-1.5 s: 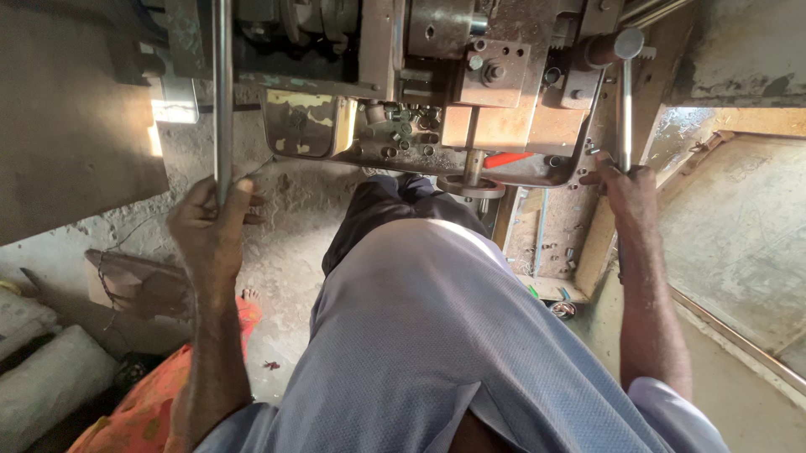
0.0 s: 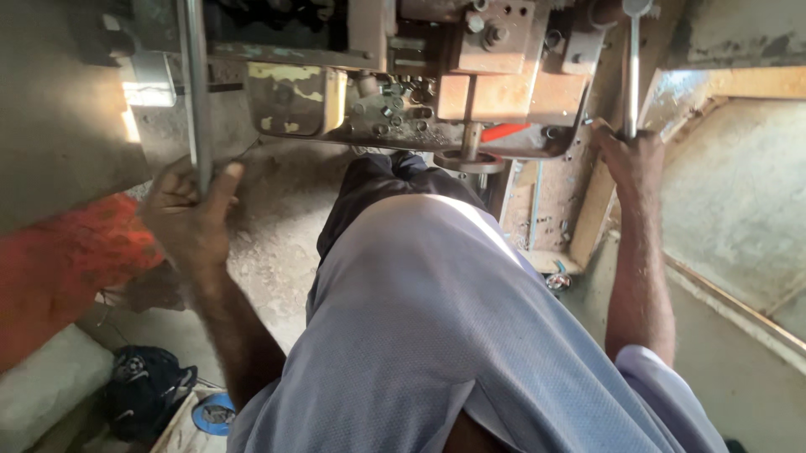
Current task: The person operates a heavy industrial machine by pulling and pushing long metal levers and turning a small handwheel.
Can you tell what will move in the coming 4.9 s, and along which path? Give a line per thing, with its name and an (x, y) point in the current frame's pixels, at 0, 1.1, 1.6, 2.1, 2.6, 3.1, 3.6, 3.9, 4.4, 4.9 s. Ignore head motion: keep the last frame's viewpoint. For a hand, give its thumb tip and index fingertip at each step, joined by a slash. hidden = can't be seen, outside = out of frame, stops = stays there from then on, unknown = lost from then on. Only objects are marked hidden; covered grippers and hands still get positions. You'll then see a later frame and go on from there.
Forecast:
long steel lever: (194, 82) (165, 25) outside outside outside outside outside stops
left hand: (232, 165)/(210, 157) (217, 157)/(196, 149) (208, 147)/(191, 138) (207, 142)/(188, 134) (210, 143)/(191, 136) (208, 142)/(190, 132) (209, 144)/(188, 135) (208, 146)/(188, 138) (209, 148)/(192, 141) (205, 150)/(186, 138)
right hand: (600, 127)/(608, 150) (597, 122)/(602, 111) (539, 62)/(534, 47) (535, 30)/(538, 14) (546, 8)/(536, 0) outside (533, 7)/outside (574, 66)/(568, 64) outside outside

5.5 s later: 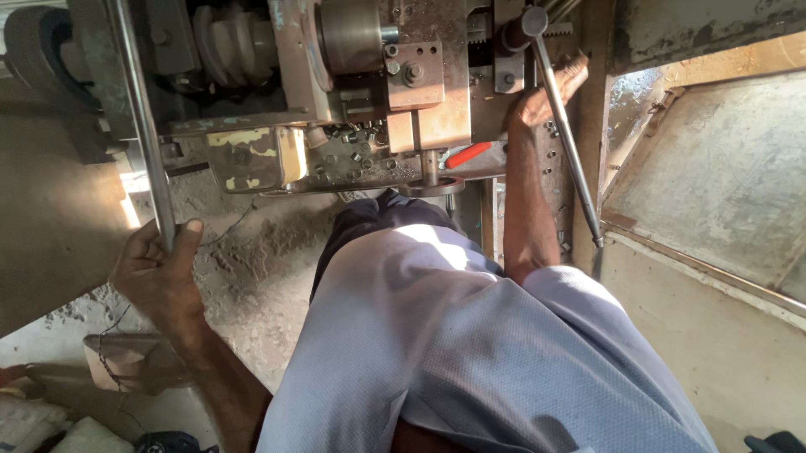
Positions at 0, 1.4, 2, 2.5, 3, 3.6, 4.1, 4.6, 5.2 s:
long steel lever: (142, 111) (169, 173) (189, 179) (191, 181) (210, 161) (176, 176) (154, 166) (155, 134) (139, 138)
small metal handwheel: (432, 187) (418, 196) (371, 275) (371, 275) (371, 275) (371, 275) (372, 245) (392, 174) (361, 158)
left hand: (193, 226)/(174, 222) (204, 226)/(184, 220) (214, 250)/(220, 229) (212, 223)/(194, 198) (222, 171)/(214, 157) (198, 196)/(182, 171) (182, 235)/(148, 208) (144, 225)/(161, 221) (91, 246)/(107, 233)
right hand: (549, 77)/(544, 66) (451, 209)/(470, 190) (453, 255)/(457, 247) (453, 294)/(446, 295) (458, 301)/(446, 304) (456, 278)/(442, 283) (441, 204)/(462, 180) (427, 178)/(428, 185) (400, 192)/(396, 189)

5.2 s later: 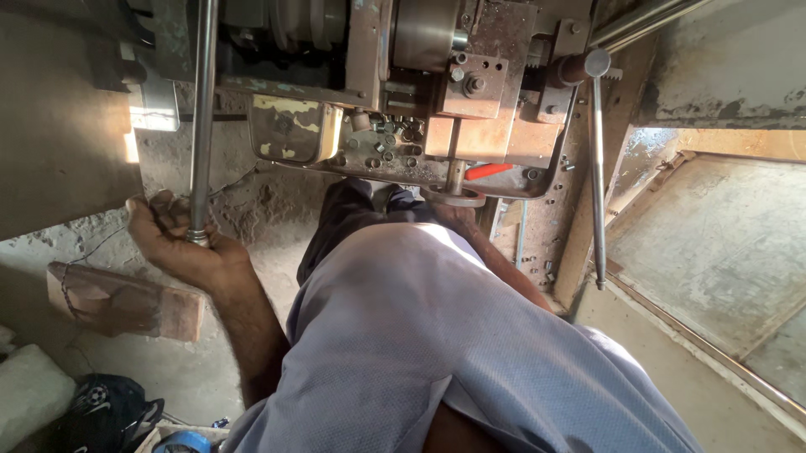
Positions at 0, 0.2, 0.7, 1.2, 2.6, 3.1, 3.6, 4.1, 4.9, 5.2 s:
long steel lever: (204, 107) (195, 97) (172, 78) (172, 69) (198, 76) (197, 76) (196, 86) (190, 94) (165, 84) (163, 76)
small metal handwheel: (452, 198) (449, 199) (428, 194) (416, 180) (438, 195) (447, 196) (437, 192) (428, 186) (426, 185) (429, 179)
left hand: (132, 212)/(150, 200) (111, 207)/(127, 198) (73, 207)/(93, 203) (36, 199)/(60, 200) (167, 221)/(189, 224) (163, 216)/(164, 206) (123, 215)/(137, 220) (119, 210)/(132, 208) (74, 201)/(83, 207) (67, 201)/(79, 206)

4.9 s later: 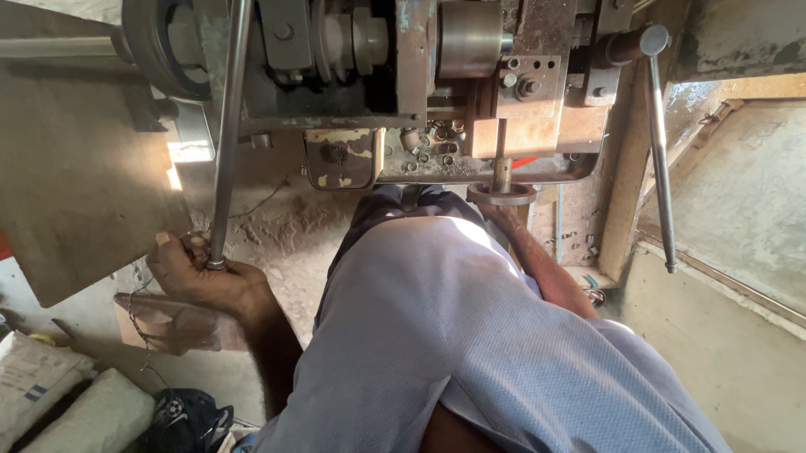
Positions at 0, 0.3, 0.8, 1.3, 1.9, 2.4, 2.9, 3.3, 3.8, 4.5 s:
long steel lever: (230, 120) (227, 112) (235, 98) (243, 91) (239, 115) (210, 133) (190, 118) (172, 94) (168, 80) (156, 85)
small metal handwheel: (501, 194) (501, 190) (500, 189) (500, 192) (499, 185) (495, 183) (493, 187) (489, 190) (490, 192) (483, 189)
left hand: (168, 239)/(175, 244) (162, 241)/(172, 243) (188, 240)/(185, 229) (181, 233)/(199, 244) (179, 235)/(210, 241) (161, 245)/(99, 240) (85, 255)/(129, 243) (84, 247)/(60, 238) (89, 223)/(39, 224) (86, 236)/(37, 237)
right hand: (465, 191)/(462, 186) (466, 186)/(465, 188) (464, 185)/(465, 179) (467, 180)/(468, 175) (466, 175)/(462, 170) (456, 193)/(464, 181) (457, 188)/(454, 178) (457, 182)/(451, 170) (464, 194)/(451, 184) (441, 198)/(440, 203)

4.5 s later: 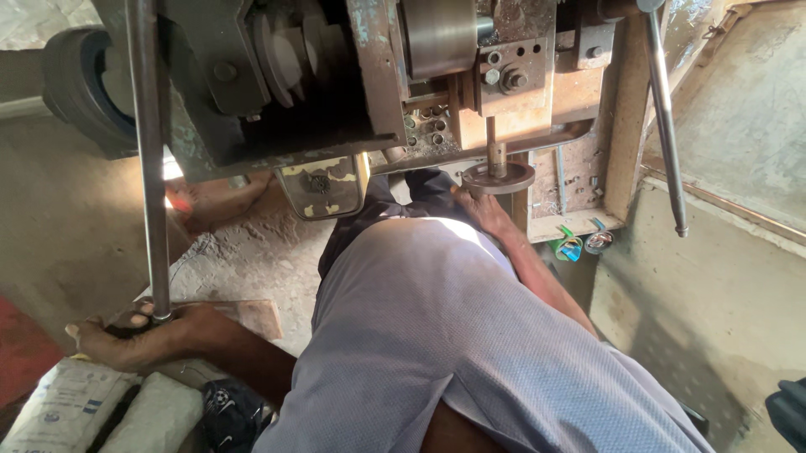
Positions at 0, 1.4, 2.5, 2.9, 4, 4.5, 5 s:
left hand: (125, 315)/(83, 330) (127, 316)/(87, 328) (124, 321)/(83, 325) (128, 313)/(86, 328) (147, 304)/(100, 326) (116, 322)/(75, 316) (122, 312)/(84, 314)
right hand: (455, 191)/(455, 194) (530, 185)/(497, 192) (569, 175)/(522, 181) (493, 187)/(481, 203) (487, 180)/(488, 176) (483, 186)/(478, 181) (541, 179)/(508, 196)

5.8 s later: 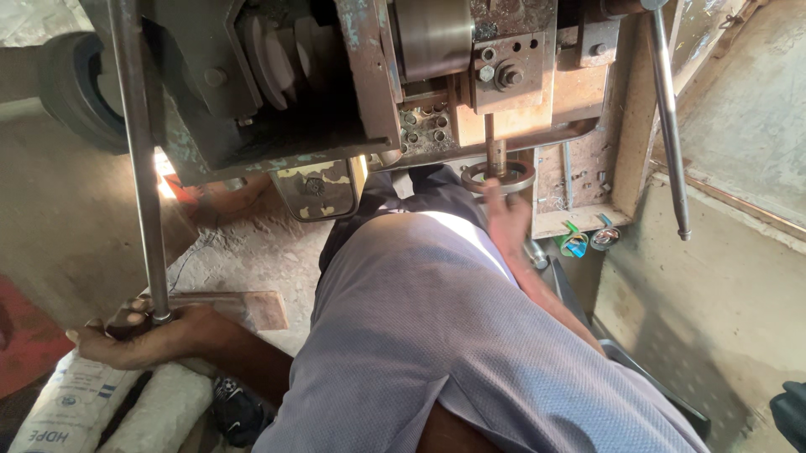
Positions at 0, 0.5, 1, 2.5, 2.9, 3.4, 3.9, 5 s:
long steel lever: (141, 148) (138, 148) (152, 147) (138, 145) (136, 146) (161, 151) (144, 146) (139, 145)
left hand: (121, 319)/(81, 325) (133, 303)/(86, 332) (150, 306)/(107, 336) (109, 324)/(88, 311) (136, 295)/(81, 332) (163, 293)/(108, 333) (125, 304)/(70, 328) (103, 334)/(92, 316)
right hand: (493, 185)/(485, 201) (487, 200)/(484, 201) (480, 182)/(481, 171) (553, 170)/(524, 199) (486, 176)/(483, 178) (495, 176)/(489, 178) (500, 183)/(497, 177) (554, 169)/(525, 196)

